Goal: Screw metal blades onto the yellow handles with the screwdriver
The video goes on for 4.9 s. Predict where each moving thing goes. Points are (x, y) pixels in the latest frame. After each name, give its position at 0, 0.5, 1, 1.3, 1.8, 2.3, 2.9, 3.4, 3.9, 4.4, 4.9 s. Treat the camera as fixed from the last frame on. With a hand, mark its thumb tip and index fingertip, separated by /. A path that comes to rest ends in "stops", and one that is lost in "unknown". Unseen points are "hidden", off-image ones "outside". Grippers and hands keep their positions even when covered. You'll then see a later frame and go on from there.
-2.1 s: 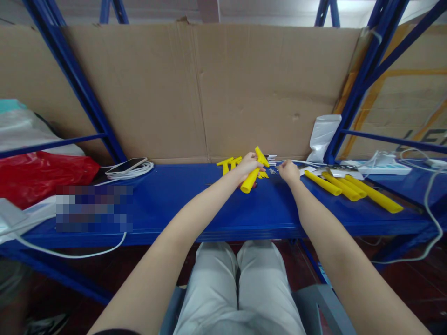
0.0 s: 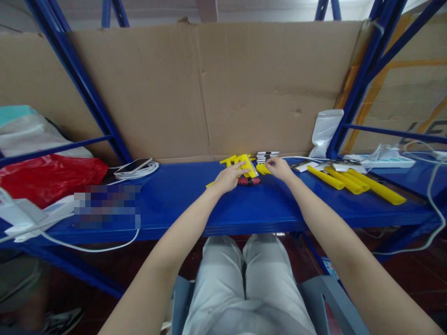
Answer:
yellow T-shaped scraper handle: (234, 173) (234, 173) (235, 173) (236, 173) (237, 173) (236, 169) (235, 170) (236, 169) (238, 167) (253, 158) (223, 167)
thin metal blade: (261, 164) (263, 159) (285, 167) stops
small yellow clamp plate: hidden hidden hidden hidden (254, 163) (267, 162) (262, 169) stops
left hand: (236, 176)/(250, 171) (236, 176)/(250, 171) (235, 177)/(249, 172) (236, 177)/(250, 171) (239, 176)/(252, 171) (233, 173)/(245, 163) (233, 173)/(245, 163) (233, 174)/(245, 160) (237, 174)/(245, 158) (240, 168)/(247, 161) (225, 169)/(226, 165)
right hand: (266, 164)/(264, 166) (265, 160)/(265, 165) (285, 163)/(288, 166) (286, 165)/(293, 164) (256, 167)/(246, 159) (270, 164)/(269, 158) (263, 167)/(263, 170) (262, 161)/(259, 161) (250, 164)/(248, 155) (276, 146)/(275, 147) (265, 155)/(267, 153)

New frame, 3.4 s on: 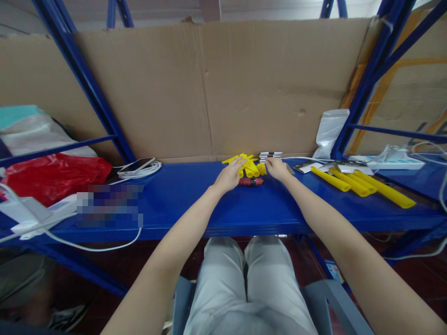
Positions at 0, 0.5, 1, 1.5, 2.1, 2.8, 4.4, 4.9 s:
yellow T-shaped scraper handle: (239, 169) (241, 168) (256, 158) (225, 167) stops
left hand: (236, 174)/(247, 160) (240, 175)/(248, 158) (242, 168)/(250, 162) (227, 169)/(229, 165) (230, 172)/(230, 170) (230, 176)/(231, 171) stops
right hand: (265, 161)/(262, 162) (252, 164)/(251, 155) (279, 146)/(278, 147) (268, 155)/(270, 154) (268, 159)/(269, 155) (268, 160)/(267, 157) (293, 150)/(291, 150) (316, 175)/(319, 174)

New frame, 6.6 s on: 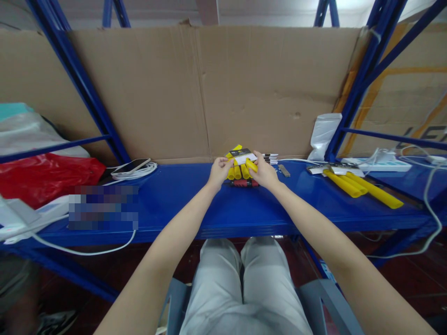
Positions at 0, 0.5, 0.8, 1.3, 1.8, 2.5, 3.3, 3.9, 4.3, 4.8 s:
yellow T-shaped scraper handle: (248, 163) (238, 166) (233, 166) (223, 165) (211, 168) (230, 174) (223, 174) (220, 172) (220, 171) (224, 174)
black and white card sleeve: (244, 155) (238, 159) (235, 161) (236, 165) (245, 166) (241, 168) (239, 166) (256, 147) (265, 152) (265, 153)
left hand: (233, 160)/(229, 161) (240, 161)/(239, 159) (228, 155)/(229, 156) (215, 149)/(225, 156) (213, 162)/(210, 161) (238, 159)/(236, 166) (226, 162)/(225, 163) (222, 159)/(224, 164) (228, 162)/(228, 166) (232, 168)/(218, 155)
right hand: (250, 168)/(251, 151) (243, 167)/(247, 148) (246, 161)/(247, 160) (245, 162)/(251, 168) (253, 156)/(259, 162) (239, 169)/(235, 168) (251, 167)/(247, 165) (266, 150)/(264, 147) (274, 155)/(274, 150) (260, 161)/(257, 158)

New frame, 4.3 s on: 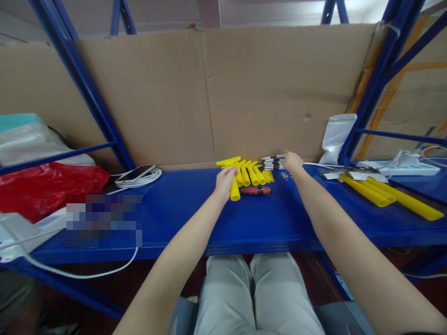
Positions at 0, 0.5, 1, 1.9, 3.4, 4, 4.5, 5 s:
red and black screwdriver: (254, 191) (254, 191) (257, 190) (282, 160) (279, 161) stops
left hand: (237, 167)/(236, 172) (240, 174)/(225, 161) (235, 166)/(237, 168) (230, 164)/(239, 169) (243, 176)/(241, 173) (244, 177)/(242, 173) stops
right hand: (284, 159)/(284, 154) (270, 166)/(266, 163) (261, 196)/(263, 193) (292, 146)/(292, 157) (291, 149)/(291, 158) stops

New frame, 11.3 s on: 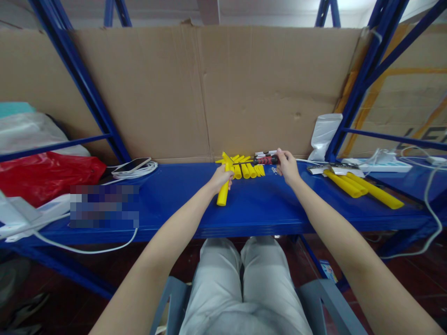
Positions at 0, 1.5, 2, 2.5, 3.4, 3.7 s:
red and black screwdriver: (265, 160) (266, 159) (266, 159) (266, 160) (268, 160) (259, 171)
right hand: (275, 147)/(278, 155) (275, 148)/(280, 151) (275, 147)/(278, 153) (276, 146)/(279, 156) (280, 147)/(284, 156) (262, 159)/(267, 164)

